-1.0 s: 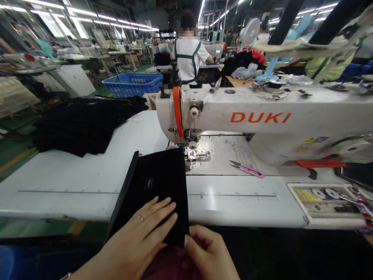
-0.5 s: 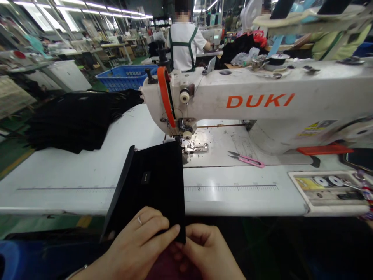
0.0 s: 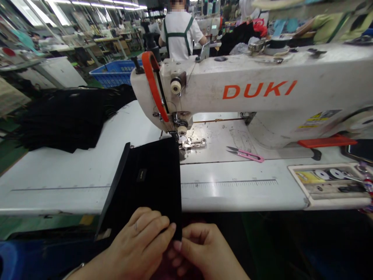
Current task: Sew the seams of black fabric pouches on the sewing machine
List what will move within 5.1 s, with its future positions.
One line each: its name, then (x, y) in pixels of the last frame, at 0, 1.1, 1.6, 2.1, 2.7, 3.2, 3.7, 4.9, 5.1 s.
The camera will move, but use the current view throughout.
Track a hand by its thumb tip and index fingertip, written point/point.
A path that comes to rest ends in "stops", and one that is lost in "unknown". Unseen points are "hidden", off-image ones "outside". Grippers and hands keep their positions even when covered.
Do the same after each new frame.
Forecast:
black fabric zipper pouch: (147, 187) hidden (145, 153) (151, 141) (152, 126) (149, 123) (134, 136) (139, 173) (141, 171)

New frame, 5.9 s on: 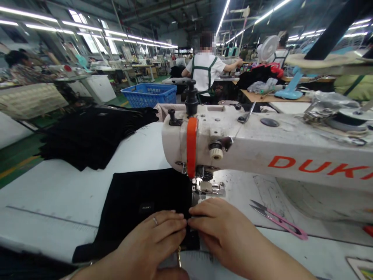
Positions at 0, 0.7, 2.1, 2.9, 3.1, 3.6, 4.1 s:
black fabric zipper pouch: (146, 208) (153, 175) (155, 166) (154, 168) (155, 167) stops
left hand: outside/(191, 234) (193, 214)/(192, 196) (182, 193)/(189, 194) (187, 191)/(191, 197) (188, 188)/(192, 194) (189, 184)/(192, 189) (189, 184)/(191, 189)
right hand: (201, 229)/(189, 234) (206, 208)/(190, 194) (201, 197)/(204, 200) (200, 201)/(195, 203) (202, 199)/(196, 202) (203, 195)/(194, 193) (203, 195)/(198, 200)

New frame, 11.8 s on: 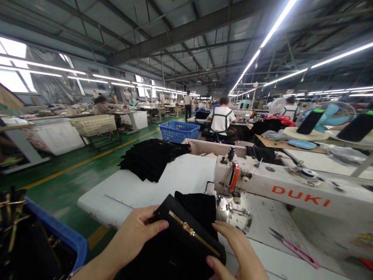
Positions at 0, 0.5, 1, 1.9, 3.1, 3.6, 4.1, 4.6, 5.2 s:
black fabric zipper pouch: (182, 237) (191, 242) (208, 269) (205, 267) hidden (200, 265) (198, 264) (195, 270) (165, 245)
left hand: (169, 223)/(176, 214) (156, 219)/(150, 194) (207, 266)/(204, 263) (198, 258)/(196, 253) unknown
right hand: (218, 256)/(217, 232) (219, 251)/(209, 248) (220, 267)/(220, 266) (221, 269)/(222, 268) unknown

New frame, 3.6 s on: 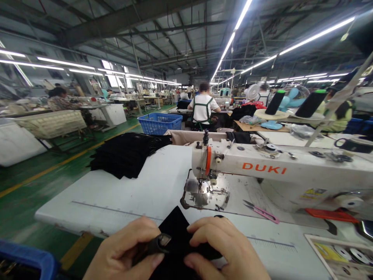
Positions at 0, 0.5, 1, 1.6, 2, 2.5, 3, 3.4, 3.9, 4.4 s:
black fabric zipper pouch: (176, 249) (172, 250) (170, 255) (144, 238) (171, 199) (170, 201) (170, 197) (169, 197) (171, 195) (173, 194)
right hand: (195, 256)/(193, 247) (194, 253)/(194, 255) (196, 248)/(185, 242) (176, 242)/(167, 238) (198, 198)/(197, 202) (201, 203)/(198, 204) (200, 202)/(197, 206) (201, 205)/(197, 209) (219, 200)/(215, 196) (206, 228)/(203, 227)

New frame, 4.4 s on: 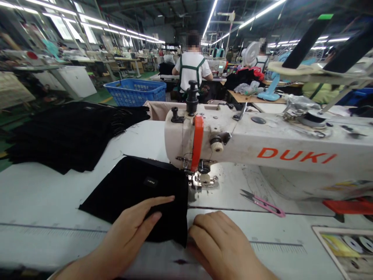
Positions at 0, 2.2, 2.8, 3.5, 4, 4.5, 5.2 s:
black fabric zipper pouch: (143, 196) (146, 190) (148, 175) (149, 175) (150, 160) (151, 151) (135, 167)
left hand: (159, 211)/(171, 198) (173, 235)/(190, 231) (177, 215)/(188, 209) (176, 216)/(187, 215) (179, 194)/(185, 195) unknown
right hand: (192, 241)/(189, 238) (187, 247)/(183, 244) (205, 190)/(203, 190) (194, 214)/(183, 215) (192, 205)/(183, 197) (194, 199)/(185, 189) (194, 200)/(184, 191)

